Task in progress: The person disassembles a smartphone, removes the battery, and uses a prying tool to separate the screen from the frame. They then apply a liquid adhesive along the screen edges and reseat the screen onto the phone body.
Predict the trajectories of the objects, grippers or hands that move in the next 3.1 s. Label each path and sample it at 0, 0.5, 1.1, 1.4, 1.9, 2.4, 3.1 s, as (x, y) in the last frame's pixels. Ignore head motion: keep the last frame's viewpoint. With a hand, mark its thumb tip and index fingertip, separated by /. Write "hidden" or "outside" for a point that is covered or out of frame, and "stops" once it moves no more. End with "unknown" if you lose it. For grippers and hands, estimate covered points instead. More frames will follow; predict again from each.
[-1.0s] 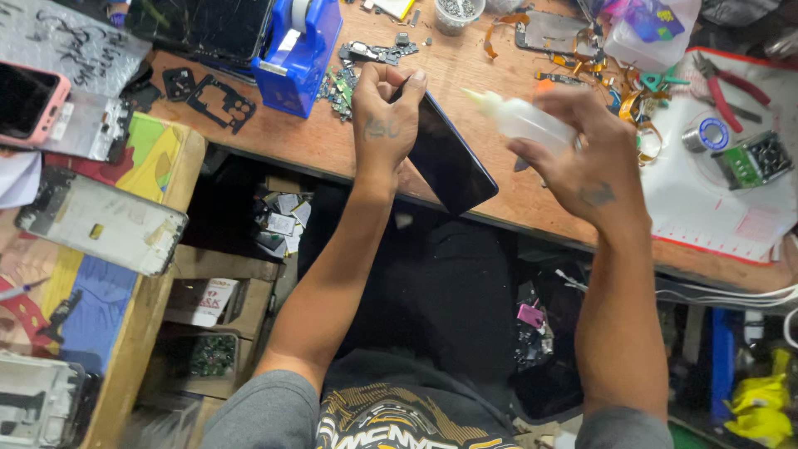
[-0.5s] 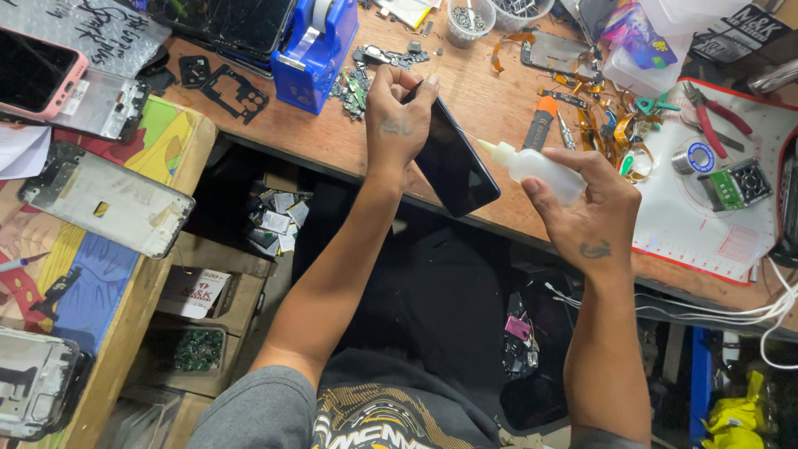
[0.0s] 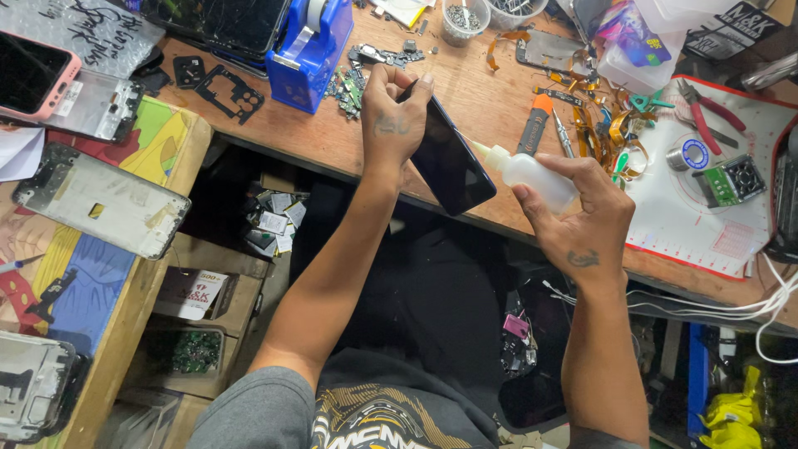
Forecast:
translucent squeeze bottle with yellow nozzle: (534, 180) (535, 191) (542, 202) (546, 212) (601, 145) (492, 72) (491, 75)
left hand: (430, 75)/(413, 90) (429, 76)/(412, 90) (426, 73)/(409, 88) (425, 74)/(409, 89) (426, 75)/(409, 86) (428, 76)/(410, 91) (446, 86)/(425, 94)
right hand: (518, 185)/(545, 161) (518, 197)/(546, 171) (525, 206)/(551, 179) (529, 214)/(556, 188) (633, 145)/(601, 127) (471, 85)/(495, 61) (456, 136)/(433, 130)

